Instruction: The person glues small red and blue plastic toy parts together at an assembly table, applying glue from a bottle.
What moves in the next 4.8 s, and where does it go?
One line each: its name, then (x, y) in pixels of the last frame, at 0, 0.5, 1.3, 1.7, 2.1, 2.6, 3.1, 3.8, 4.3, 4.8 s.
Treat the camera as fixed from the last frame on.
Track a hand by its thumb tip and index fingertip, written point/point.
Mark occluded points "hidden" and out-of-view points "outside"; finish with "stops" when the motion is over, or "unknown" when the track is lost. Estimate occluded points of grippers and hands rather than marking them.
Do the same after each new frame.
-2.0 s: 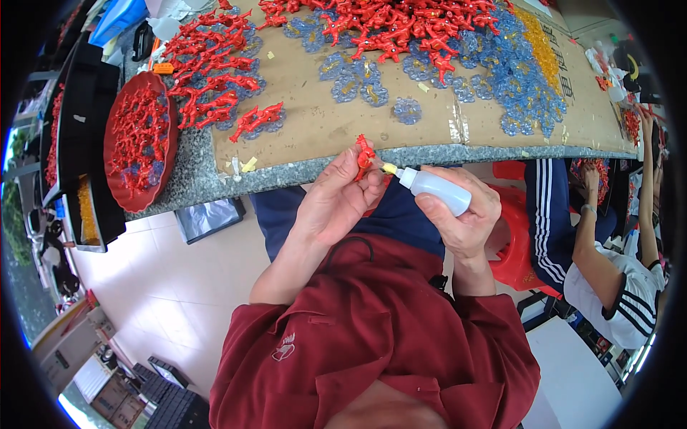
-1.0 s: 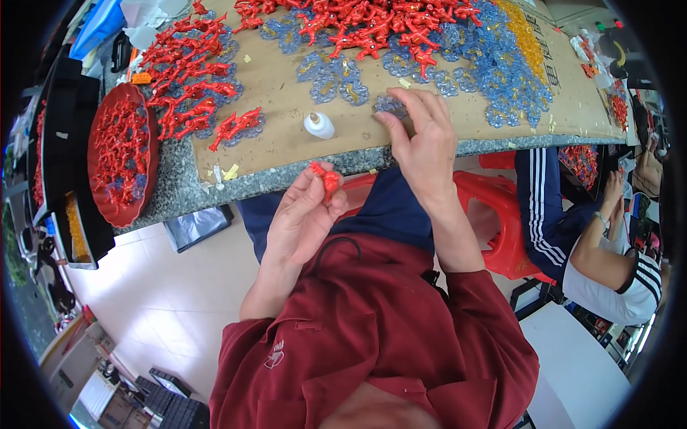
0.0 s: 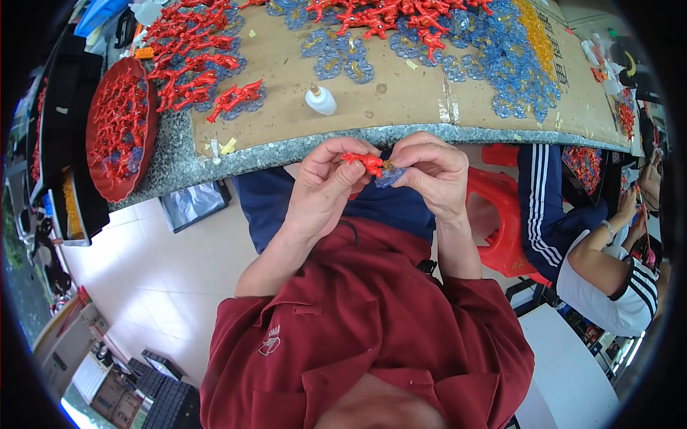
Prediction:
white glue bottle: (321, 101) (321, 101) (321, 101) (321, 101) (321, 101) (342, 101) (404, 99) (444, 106) (425, 159) (420, 162)
red plastic toy figure: (367, 163) (370, 165) (366, 181) (368, 183) (333, 164) (270, 69) hidden hidden (264, 76) (264, 76)
red plastic toy figure: hidden hidden hidden hidden hidden hidden hidden (347, 32) (334, 133) (337, 134)
translucent blue round toy base: (390, 176) (389, 177) (382, 196) (384, 197) (356, 175) hidden hidden hidden (267, 84) (267, 84)
left hand: (357, 164)/(363, 147) (360, 166)/(366, 157) (366, 189)/(362, 179) (368, 184)/(369, 176) (334, 168)/(335, 148) (281, 78)/(268, 63) (321, 9)/outside (336, 43)/(333, 32) (315, 126)/(338, 117) (318, 128)/(339, 120)
right hand: (394, 179)/(395, 161) (391, 182)/(394, 164) (378, 202)/(390, 183) (378, 202)/(389, 183) (376, 172)/(381, 145) (336, 112)/(343, 84) (391, 109)/(404, 86) (419, 114)/(434, 91) (398, 171)/(420, 135) (395, 173)/(414, 139)

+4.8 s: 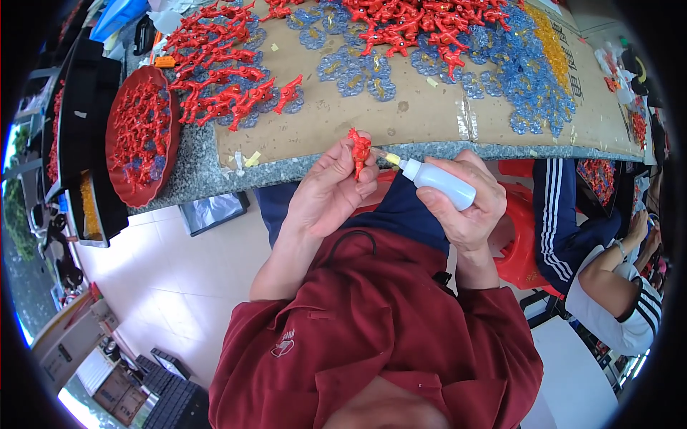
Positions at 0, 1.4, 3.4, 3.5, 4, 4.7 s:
white glue bottle: (439, 183) (358, 117) stops
red plastic toy figure: (360, 151) (334, 168) (401, 188) (401, 184) (392, 199) (354, 182)
translucent blue round toy base: (381, 88) (381, 90) (418, 195) (417, 192) (411, 212) (375, 186)
left hand: (341, 146)/(361, 138) (321, 173)/(335, 155) (390, 186)/(394, 178) (392, 186)/(393, 175) (393, 199)/(392, 194) (348, 185)/(350, 167)
right hand: (415, 191)/(434, 159) (389, 102)/(398, 83) (422, 197)/(427, 176) (420, 198)/(428, 178) (405, 216)/(416, 196) (388, 196)/(398, 164)

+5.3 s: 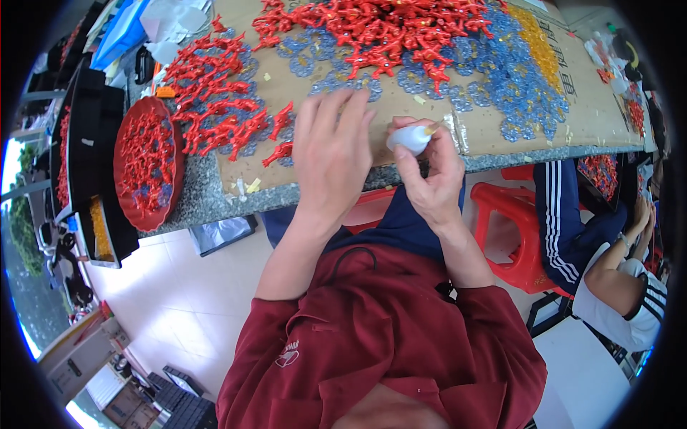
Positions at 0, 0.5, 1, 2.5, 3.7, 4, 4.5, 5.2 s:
white glue bottle: (410, 138) (463, 139) (446, 154) (445, 203) (393, 128) stops
red plastic toy figure: hidden (392, 69) (389, 163) (364, 181) (372, 179) (389, 192) (384, 199) (395, 204)
translucent blue round toy base: (459, 100) (459, 100) (459, 100) (459, 100) (463, 104) (418, 170) (417, 211) (410, 215)
left hand: (368, 116)/(363, 95) (394, 77)/(386, 45) (391, 176)/(386, 141) (353, 180)/(373, 153) (362, 183)/(371, 165) (375, 195)/(389, 177) (379, 202)/(379, 187) (384, 204)/(385, 194)
right hand: (398, 149)/(410, 125) (443, 145)/(456, 124) (425, 165)/(435, 132) (424, 211)/(437, 184) (467, 109)/(472, 94) (429, 176)/(429, 159) (418, 214)/(418, 195) (410, 219)/(414, 201)

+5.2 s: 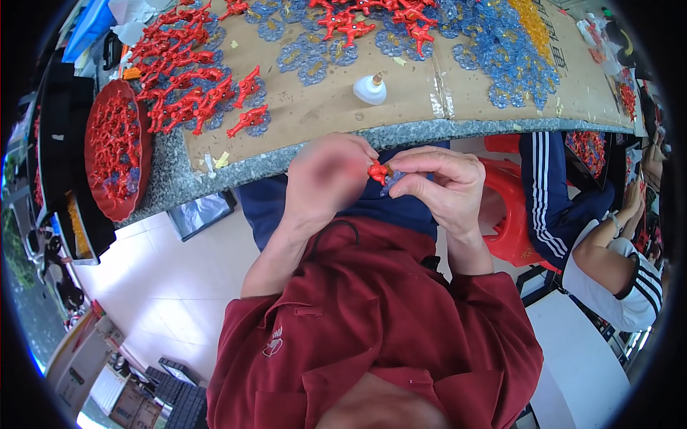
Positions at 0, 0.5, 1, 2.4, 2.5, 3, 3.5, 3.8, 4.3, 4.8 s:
white glue bottle: (370, 89) (370, 89) (370, 89) (422, 99) (436, 104) (407, 170) (406, 172) (407, 175) (373, 116) (365, 108)
red plastic toy figure: (375, 172) (364, 181) (367, 188) (277, 103) stops
red plastic toy figure: (354, 30) (354, 30) (354, 30) (373, 34) (370, 51) (317, 146) (323, 146) (330, 145) (309, 158) (275, 158)
translucent blue round toy base: (392, 183) (384, 195) (384, 200) hidden hidden (277, 111) stops
left hand: (363, 172)/(363, 161) (364, 192)/(356, 174) (368, 190)/(365, 182) (369, 48)/(361, 20) (374, 66)/(362, 36) (299, 148)/(330, 123) (307, 149)/(337, 126) (314, 150)/(342, 124) (300, 166)/(315, 137) (274, 170)/(276, 135)
right hand: (392, 188)/(396, 168) (384, 197)/(388, 177) (383, 204)/(387, 186) (401, 108)/(417, 82) (414, 116)/(431, 86) (382, 179)/(399, 139) (381, 183)/(397, 145) (385, 185)/(396, 151) (366, 131)/(370, 96) (355, 117)/(358, 85)

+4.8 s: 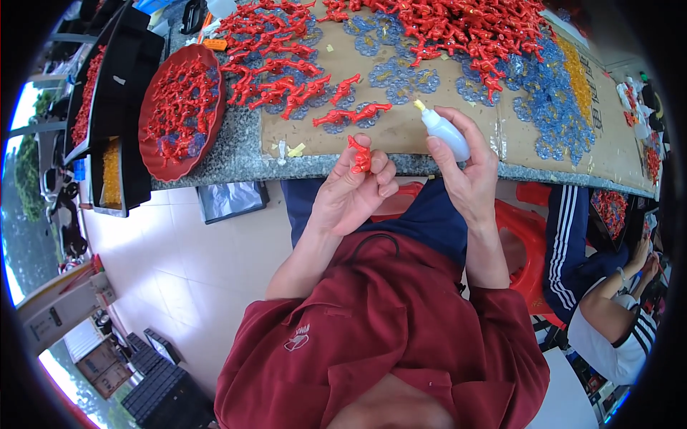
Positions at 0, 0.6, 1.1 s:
white glue bottle: (444, 134) (418, 117) (401, 110)
red plastic toy figure: (360, 157) (382, 166) (385, 167)
left hand: (353, 168)/(362, 138) (373, 172)/(388, 152) (373, 172)/(389, 157)
right hand: (431, 139)/(438, 114) (413, 126)/(421, 103) (445, 85)/(442, 66)

